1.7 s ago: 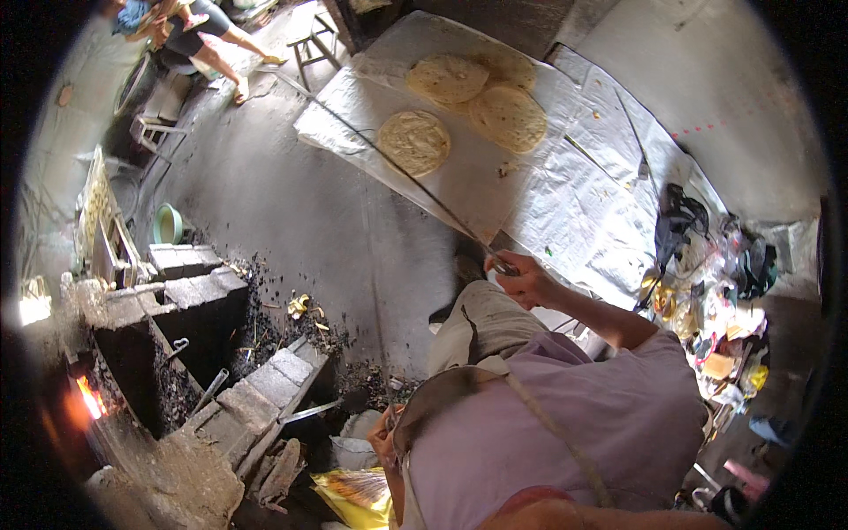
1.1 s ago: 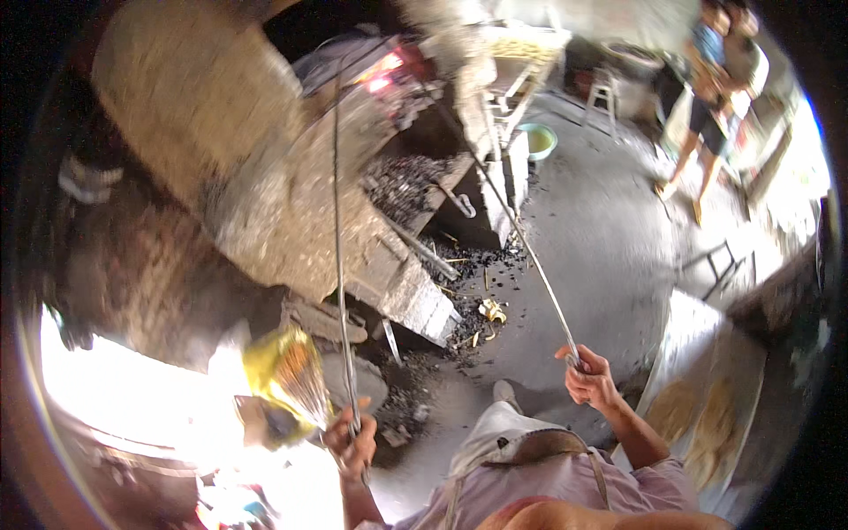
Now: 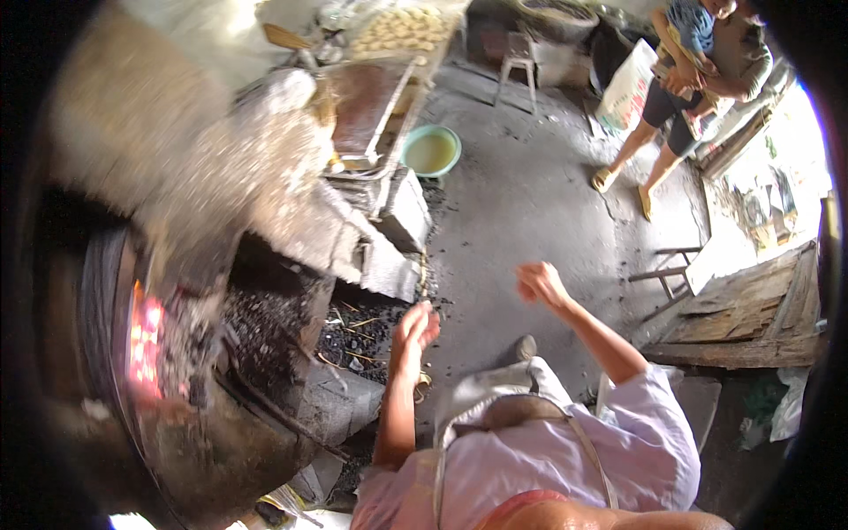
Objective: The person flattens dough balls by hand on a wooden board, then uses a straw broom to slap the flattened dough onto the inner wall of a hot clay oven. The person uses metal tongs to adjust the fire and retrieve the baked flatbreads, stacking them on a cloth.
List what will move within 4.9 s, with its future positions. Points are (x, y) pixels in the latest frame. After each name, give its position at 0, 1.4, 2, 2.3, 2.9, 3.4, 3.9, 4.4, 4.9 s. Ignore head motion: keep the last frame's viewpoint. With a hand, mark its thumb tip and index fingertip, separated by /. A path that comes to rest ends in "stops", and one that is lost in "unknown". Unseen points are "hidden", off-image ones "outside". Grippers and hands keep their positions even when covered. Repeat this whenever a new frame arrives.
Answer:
wide straw broom: hidden (268, 99) (268, 99) (265, 95) (251, 102) stops
round piece of raw dough: hidden (357, 82) (320, 24) (324, 97) (324, 97) (334, 107) (333, 110) (333, 110) (341, 122)
left hand: (419, 313)/(422, 302) (302, 114)/(291, 129) (314, 109)/(298, 117) (309, 154)/(292, 150) (318, 138)/(298, 146) (317, 129)/(300, 126) (323, 150)/(300, 148) (316, 160)/(297, 148) (311, 155)/(293, 144)
right hand: (518, 275)/(520, 284) (364, 85)/(362, 82) (334, 41)/(326, 35) (322, 96)/(318, 89) (302, 110)/(299, 108) (331, 115)/(326, 107) (309, 102)/(299, 103) (297, 129)/(295, 125) (337, 134)/(323, 121)

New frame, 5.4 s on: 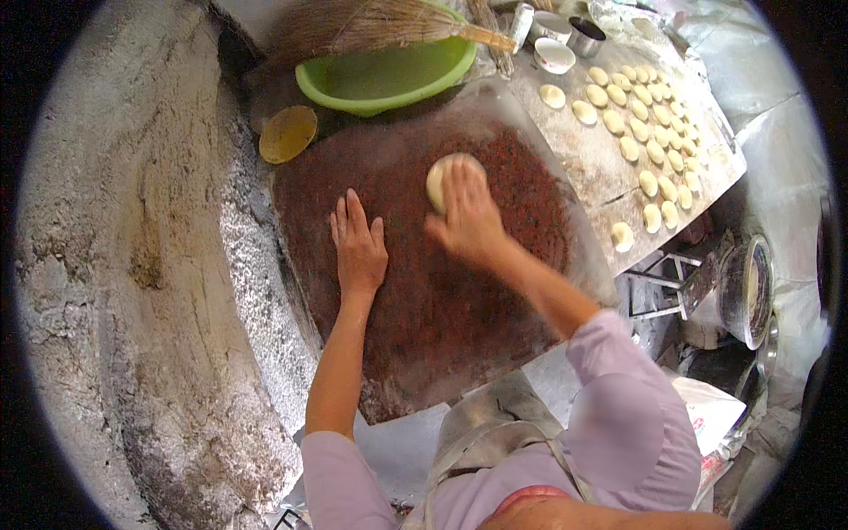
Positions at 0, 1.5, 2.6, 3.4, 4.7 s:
round piece of raw dough: (453, 183) (483, 183) (473, 198) (473, 216) (475, 228)
left hand: (377, 219)/(353, 190) (365, 224)/(350, 190) (433, 339)/(384, 304) (518, 340)/(514, 290) (556, 364)/(530, 303)
right hand: (439, 214)/(464, 167) (458, 192)/(471, 147) (438, 257)/(431, 216) (447, 250)/(448, 202) (415, 203)/(434, 155)

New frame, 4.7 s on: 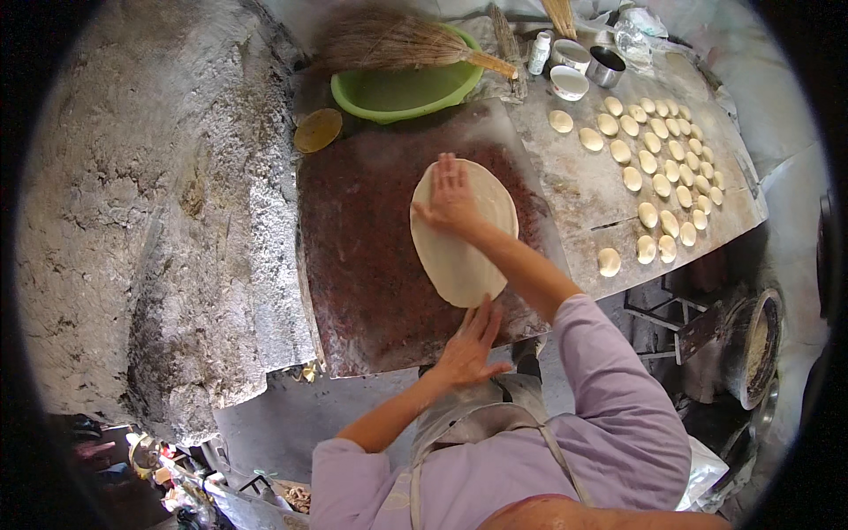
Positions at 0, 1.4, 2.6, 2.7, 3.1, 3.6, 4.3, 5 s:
wide straw broom: (408, 44) (408, 44) (398, 44) (391, 50) (446, 76) (495, 336) (422, 481) (235, 473)
round piece of raw dough: (464, 232) (462, 222) (398, 281) (388, 299) (330, 273) (430, 243) (438, 365) (161, 400)
left hand: (513, 367)/(496, 304) (509, 302)/(526, 249) (437, 256)/(421, 260) (420, 288)/(411, 290) (276, 245)/(287, 210) (489, 169)/(452, 151) outside (258, 493)/(276, 482)
right hand: (415, 203)/(438, 164) (546, 282)/(548, 268) (471, 105)/(476, 68) (473, 89)/(486, 62) (540, 168)/(545, 167) (545, 467)/(554, 461) outside (336, 528)/(352, 528)

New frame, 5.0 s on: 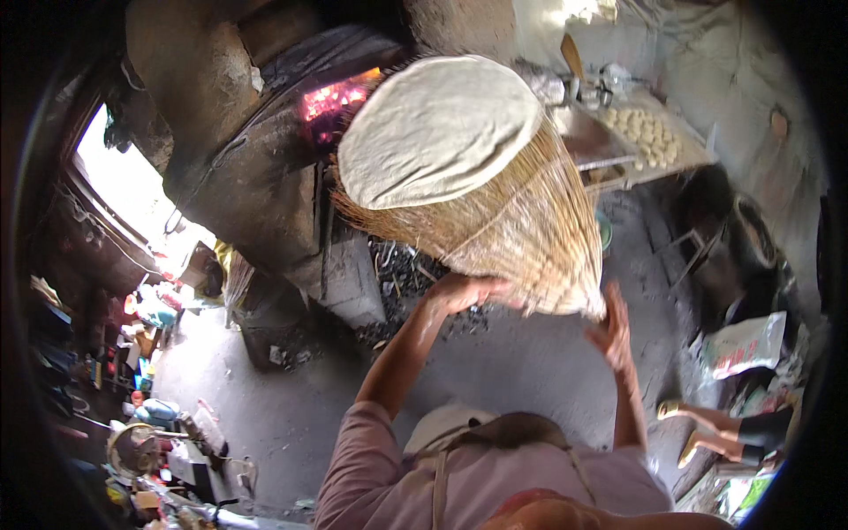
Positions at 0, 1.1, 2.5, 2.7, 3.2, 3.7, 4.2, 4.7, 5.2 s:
wide straw broom: (504, 219) (557, 254) (502, 333) (522, 355) (441, 269) (299, 102) (287, 40) (340, 10) outside
round piece of raw dough: (440, 131) (463, 224) (468, 293) (503, 315) (398, 245) (333, 47) hidden hidden hidden
left hand: (508, 280)/(521, 268) (548, 309)/(551, 294) (489, 394)/(497, 382) (506, 415)/(517, 404) (488, 359)/(490, 343) (367, 125)/(373, 120) (347, 146)/(382, 141) (294, 249)/(312, 246) (310, 247)/(327, 245)
right hand: (585, 331)/(610, 287) (537, 296)/(537, 288) (546, 243)/(563, 215) (446, 225)/(448, 191) (530, 249)/(541, 207) (476, 251)/(484, 214) (389, 55)/(385, 56) (367, 10)/(366, 12) outside

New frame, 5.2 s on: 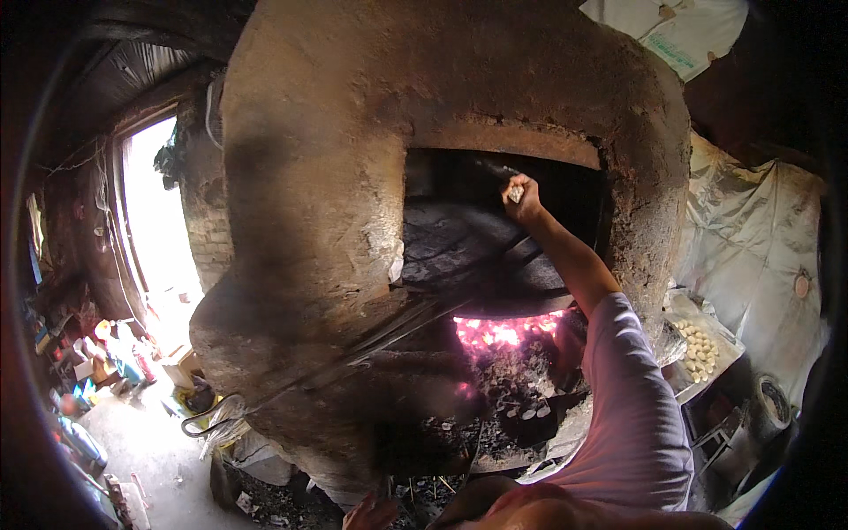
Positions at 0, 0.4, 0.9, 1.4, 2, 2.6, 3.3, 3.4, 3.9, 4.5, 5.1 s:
long metal rod with large loop handle: (347, 355) (347, 355) (347, 355) (347, 355) (347, 355) (380, 402) (415, 408) (413, 406) (425, 380) (412, 390) (417, 381)
long metal scraper rod: (431, 313) (431, 313) (431, 313) (431, 313) (431, 313) (511, 367) (571, 459) (559, 453) (549, 402) (553, 394) (554, 365)
wide straw broom: (496, 170) (501, 173) (524, 275) (702, 374) hidden hidden hidden hidden hidden hidden hidden
baked flatbread: hidden hidden hidden hidden hidden hidden hidden hidden (550, 162) (542, 180) (538, 181)
left hand: (379, 485)/(390, 477) (368, 502)/(385, 493) outside outside (186, 412)/(236, 389) (299, 470)/(338, 451) (340, 513)/(360, 495) (339, 510)/(359, 493) (335, 496)/(354, 479) (325, 487)/(348, 470) (324, 483)/(345, 468)
right hand: (515, 176)/(516, 181) (530, 193)/(533, 202) (587, 422)/(566, 415) (637, 483)/(646, 475) (499, 469)/(489, 455) (480, 435)/(488, 418) outside outside (492, 514)/(495, 500) (495, 486)/(500, 479) (502, 455)/(497, 456)

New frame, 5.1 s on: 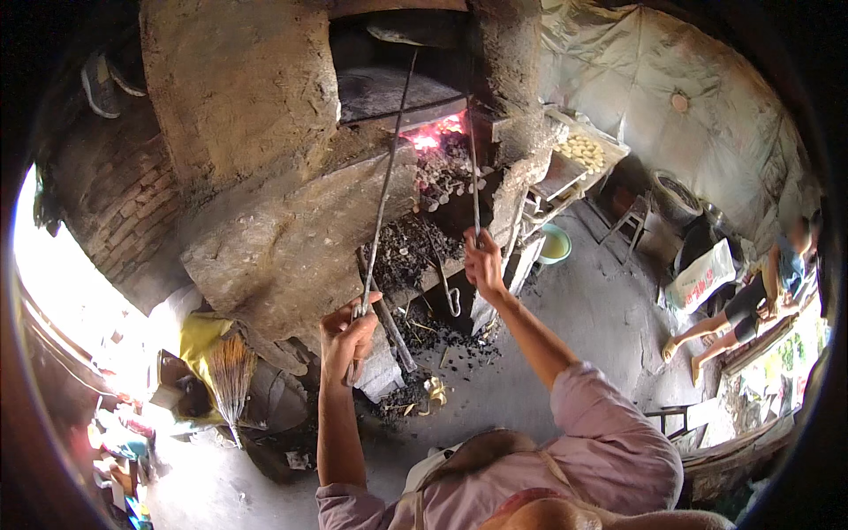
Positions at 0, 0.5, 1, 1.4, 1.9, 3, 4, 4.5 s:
long metal rod with large loop handle: (386, 192) (383, 193) (389, 188) (392, 195) (363, 270) (483, 509) (351, 219) hidden
long metal scraper rod: (473, 152) (460, 139) (461, 144) (463, 147) (477, 222) outside (432, 199) hidden
baked flatbread: (413, 30) (412, 33) (409, 34) (413, 39) (397, 51) (617, 529) stops
left hand: (368, 315)/(372, 296) (368, 319)/(373, 299) (374, 318)/(377, 296) (374, 320)/(378, 302) (361, 482)/(353, 462) (349, 523)/(361, 518) (303, 328)/(321, 314) (454, 410)/(462, 424)
right hand: (469, 234)/(465, 238) (471, 220)/(465, 220) (468, 211)/(465, 219) (482, 213)/(474, 214) (514, 385)/(504, 368) outside (436, 310)/(439, 354) (520, 507)/(514, 507)

